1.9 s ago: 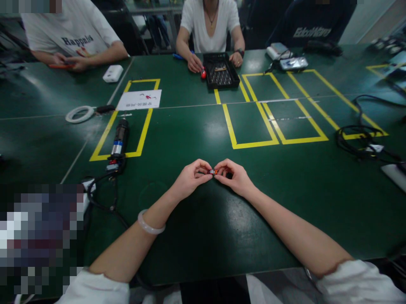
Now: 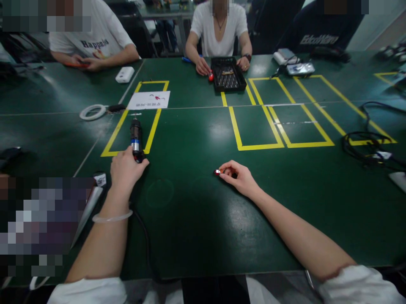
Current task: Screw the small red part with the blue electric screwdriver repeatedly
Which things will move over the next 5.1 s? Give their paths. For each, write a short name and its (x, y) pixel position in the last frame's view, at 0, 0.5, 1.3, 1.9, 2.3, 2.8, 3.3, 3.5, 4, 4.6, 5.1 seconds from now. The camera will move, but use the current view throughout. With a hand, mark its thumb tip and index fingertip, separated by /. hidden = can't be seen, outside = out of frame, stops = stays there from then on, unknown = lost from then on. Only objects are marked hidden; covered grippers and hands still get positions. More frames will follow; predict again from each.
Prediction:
blue and black electric screwdriver: (136, 142) (183, 146) (215, 149) (215, 149) (194, 148) (140, 142) (131, 140) stops
small red part: (218, 172) (217, 172) (218, 172) (214, 171) (189, 169) (138, 161) (133, 158) (130, 157) (219, 169) (219, 172) (219, 173)
left hand: (148, 159)/(137, 152) (189, 168)/(181, 151) (217, 177)/(212, 156) (217, 173)/(212, 154) (194, 170)/(189, 151) (145, 161)/(134, 147) (139, 159)/(130, 157) (137, 156)/(129, 159) (217, 172)/(222, 165) (220, 181)/(219, 168) (218, 175)/(218, 172)

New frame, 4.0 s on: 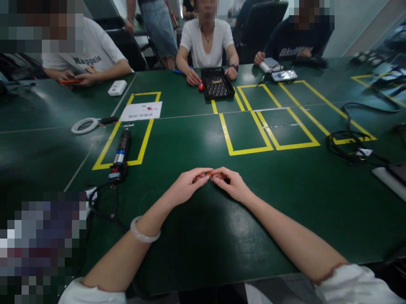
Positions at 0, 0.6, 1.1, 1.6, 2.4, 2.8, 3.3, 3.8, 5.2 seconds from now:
blue and black electric screwdriver: (121, 152) (121, 152) (121, 152) (121, 152) (121, 152) (121, 152) (119, 153) (124, 153) (203, 159)
left hand: (208, 179)/(213, 171) (211, 187)/(211, 174) (209, 182)/(210, 179) (209, 184)/(209, 179) (210, 185)/(208, 175) (197, 174)/(199, 164) (132, 168)/(117, 162) (140, 167)/(126, 162) (212, 185)/(206, 163)

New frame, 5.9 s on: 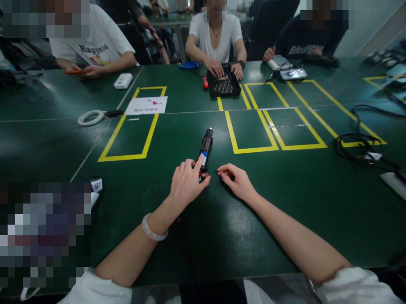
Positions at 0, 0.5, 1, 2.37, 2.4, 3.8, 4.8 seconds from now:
blue and black electric screwdriver: (204, 154) (148, 148) (125, 144) (125, 145) (125, 145) (125, 145) (144, 147)
small red part: (204, 175) (147, 167) (127, 162) (214, 177) stops
left hand: (208, 177)/(203, 155) (153, 166)/(143, 152) (135, 161)/(120, 153) (213, 177)/(213, 179) (213, 178)/(213, 179) (209, 181)/(210, 173) (154, 168)/(142, 158)
right hand: (222, 174)/(218, 172) (221, 175)/(217, 174) (221, 175)/(217, 174) (215, 182)/(213, 177) stops

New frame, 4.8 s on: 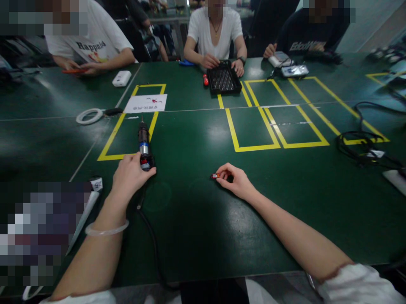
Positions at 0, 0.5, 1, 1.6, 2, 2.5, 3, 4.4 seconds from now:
blue and black electric screwdriver: (144, 145) (203, 149) (213, 151) (206, 152) (161, 148) (128, 144) stops
small red part: (214, 177) (219, 170) (218, 171) (205, 173) (159, 168) (129, 162) (169, 155) (214, 176)
left hand: (155, 167)/(143, 157) (207, 177)/(201, 156) (218, 179)/(210, 157) (209, 174)/(203, 154) (165, 167)/(155, 151) (136, 161)/(124, 150) (173, 159)/(172, 156) (215, 180)/(213, 174)
right hand: (218, 180)/(217, 176) (222, 173)/(221, 170) (223, 172)/(218, 171) (225, 174)/(219, 159) (225, 174)/(218, 162) (224, 175)/(217, 164) (223, 175)/(216, 165) (218, 180)/(215, 175)

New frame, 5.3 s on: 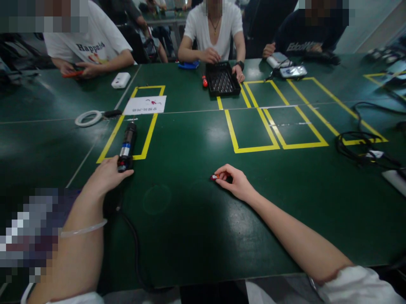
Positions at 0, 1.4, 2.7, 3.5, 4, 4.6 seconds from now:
blue and black electric screwdriver: (127, 146) (214, 154) (132, 148) (126, 146) stops
small red part: (214, 177) (218, 174) (131, 166) (165, 157) (216, 178) (216, 175)
left hand: (138, 169)/(125, 162) (219, 183)/(211, 160) (139, 164)/(128, 152) (167, 160)/(166, 159) (216, 174)/(219, 170) (216, 179)/(215, 175)
right hand: (217, 181)/(216, 175) (222, 176)/(219, 174) (224, 174)/(219, 175) (223, 175)/(218, 175) (217, 182)/(215, 177) (217, 179)/(217, 174)

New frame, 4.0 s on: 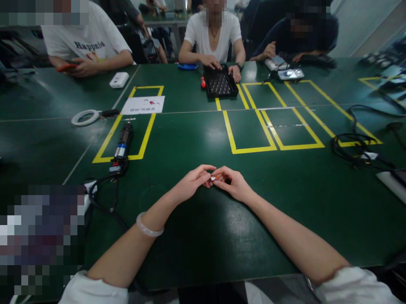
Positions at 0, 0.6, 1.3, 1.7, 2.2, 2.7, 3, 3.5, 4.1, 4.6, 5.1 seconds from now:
blue and black electric screwdriver: (122, 146) (122, 146) (122, 146) (122, 146) (122, 146) (122, 146) (135, 147) (205, 151) (210, 152) (210, 151) (178, 148)
small red part: (213, 178) (213, 175) (212, 176) (213, 176) (213, 177) (213, 175) (212, 175) (217, 170) (214, 171) (213, 171) (177, 171)
left hand: (213, 175)/(216, 171) (213, 180)/(212, 175) (209, 174)/(213, 179) (212, 177)/(211, 176) (209, 176)/(210, 173) (129, 169)/(120, 161) (145, 170)/(136, 158) (209, 180)/(202, 158) (215, 181)/(208, 158) (216, 172)/(207, 154) (181, 171)/(173, 154)
right hand: (214, 182)/(212, 177) (214, 180)/(215, 175) (214, 177)/(216, 178) (213, 180)/(213, 175) (214, 182)/(214, 177) (216, 179)/(213, 172) (216, 179)/(213, 174) (220, 172)/(219, 170) (220, 173)/(214, 171) (224, 171)/(219, 170) (223, 173)/(218, 173)

